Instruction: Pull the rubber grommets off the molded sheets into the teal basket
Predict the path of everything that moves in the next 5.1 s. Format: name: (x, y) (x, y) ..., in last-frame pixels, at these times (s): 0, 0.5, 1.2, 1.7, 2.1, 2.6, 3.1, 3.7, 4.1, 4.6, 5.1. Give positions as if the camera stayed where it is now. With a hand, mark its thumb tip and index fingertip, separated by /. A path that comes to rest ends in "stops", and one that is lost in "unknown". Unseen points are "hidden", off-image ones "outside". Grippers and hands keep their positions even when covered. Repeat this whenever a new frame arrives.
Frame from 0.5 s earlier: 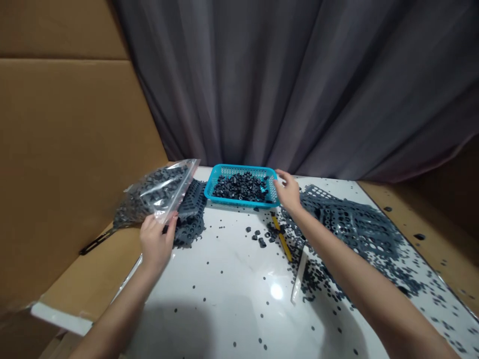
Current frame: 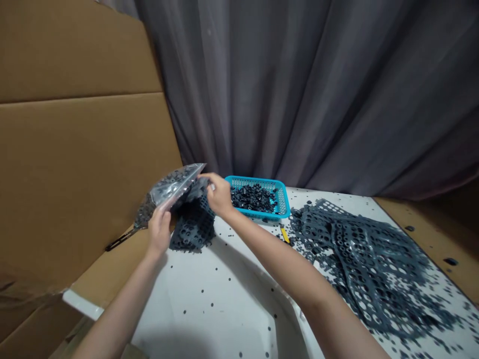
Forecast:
molded rubber grommet sheet: (193, 199) (248, 269) (243, 242) (237, 241) (247, 233) (243, 232) (245, 236) (240, 229) (242, 229) (243, 236) (242, 236)
clear zip bag of grommets: (171, 193) (171, 206) stops
left hand: (172, 209)/(176, 199) (227, 254)/(236, 227) (254, 235)/(249, 240) (251, 225)/(237, 242) (250, 201)/(249, 220) (255, 208)/(242, 227) (259, 211)/(247, 231) (240, 193)/(241, 212) (250, 210)/(246, 211) (253, 213)/(248, 215) (256, 227)/(255, 211)
right hand: (206, 183)/(195, 178) (238, 207)/(239, 203) (246, 232)/(264, 231) (249, 229)/(256, 238) (258, 203)/(258, 217) (250, 224)/(262, 225) (253, 218)/(266, 231) (278, 204)/(274, 217) (294, 200)/(278, 217) (256, 218)/(263, 223) (254, 221)/(260, 232)

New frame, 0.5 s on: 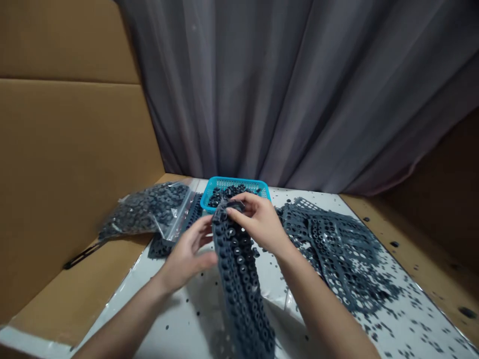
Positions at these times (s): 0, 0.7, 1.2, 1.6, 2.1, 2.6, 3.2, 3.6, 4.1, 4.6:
molded rubber grommet sheet: (239, 274) (232, 246) (226, 245) (235, 236) (232, 236) (234, 240) (228, 233) (230, 232) (231, 239) (230, 240)
left hand: (216, 261)/(223, 230) (242, 238)/(237, 243) (238, 228)/(224, 246) (237, 203)/(236, 222) (242, 210)/(229, 230) (247, 213)/(235, 234) (227, 195)/(228, 215) (238, 212)/(233, 213) (240, 215)/(235, 217) (244, 229)/(242, 213)
right hand: (226, 210)/(227, 206) (234, 235)/(251, 233) (236, 232)/(244, 240) (245, 205)/(244, 218) (238, 226)/(249, 227) (241, 220)/(253, 232) (264, 205)/(260, 217) (279, 201)/(264, 217) (243, 220)/(249, 224) (241, 224)/(247, 233)

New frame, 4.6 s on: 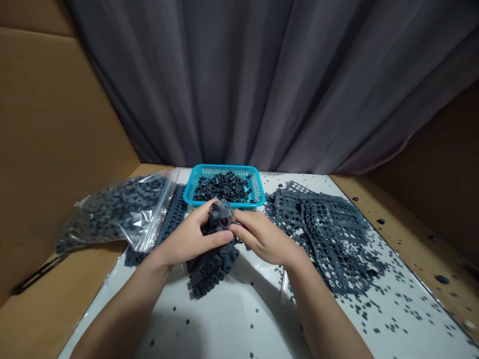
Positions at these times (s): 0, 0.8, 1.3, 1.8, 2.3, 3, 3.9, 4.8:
molded rubber grommet sheet: (213, 253) (214, 243) (211, 240) (213, 249) (207, 248) (205, 235) (213, 255) (212, 241)
left hand: (232, 233)/(230, 211) (226, 210)/(223, 205) (229, 210)/(226, 199) (227, 236)/(223, 196) (226, 207)/(221, 200) (203, 191)/(202, 184) (228, 206)/(226, 205) (218, 202)/(211, 200)
right hand: (229, 227)/(236, 237) (251, 196)/(247, 209) (242, 194)/(240, 196) (223, 238)/(235, 232) (225, 217)/(241, 230) (262, 183)/(255, 208) (238, 208)/(236, 208) (241, 194)/(247, 211)

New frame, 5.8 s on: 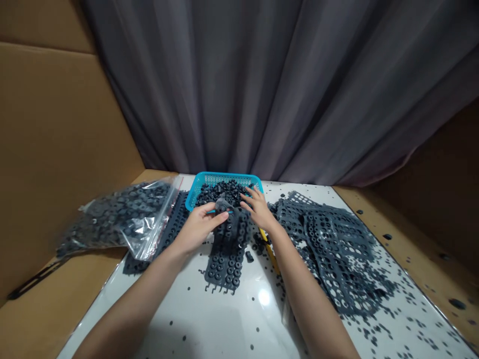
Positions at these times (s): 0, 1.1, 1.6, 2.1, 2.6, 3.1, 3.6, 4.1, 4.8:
molded rubber grommet sheet: (228, 243) (228, 260) (230, 254) (221, 252) (195, 241) (220, 223) (224, 222) (229, 251) (228, 233)
left hand: (230, 212)/(232, 211) (235, 223)/(225, 245) (227, 219)/(222, 236) (217, 212)/(217, 226) (182, 190)/(190, 197) (218, 216)/(223, 202) (224, 217)/(230, 220) (235, 243)/(235, 246) (222, 208)/(224, 221)
right hand: (238, 201)/(239, 198) (234, 220)/(245, 230) (242, 210)/(246, 220) (263, 195)/(263, 214) (281, 195)/(267, 220) (266, 185)/(253, 210) (251, 193)/(247, 190) (228, 235)/(244, 242) (271, 200)/(265, 209)

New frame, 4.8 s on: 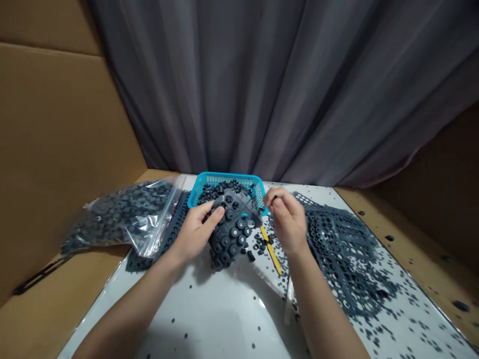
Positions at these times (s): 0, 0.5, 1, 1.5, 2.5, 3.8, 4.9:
molded rubber grommet sheet: (231, 230) (226, 250) (214, 243) (226, 245) (219, 249) (220, 239) (215, 227)
left hand: (225, 206)/(227, 219) (230, 218)/(222, 235) (220, 207)/(219, 215) (229, 208)/(226, 221) (228, 220)/(233, 227) (228, 211)/(225, 213) (227, 208)/(220, 204)
right hand: (273, 198)/(267, 208) (232, 229)/(241, 237) (263, 193)/(263, 212) (244, 204)/(244, 198) (228, 234)/(241, 238) (238, 211)/(238, 220) (240, 210)/(240, 213)

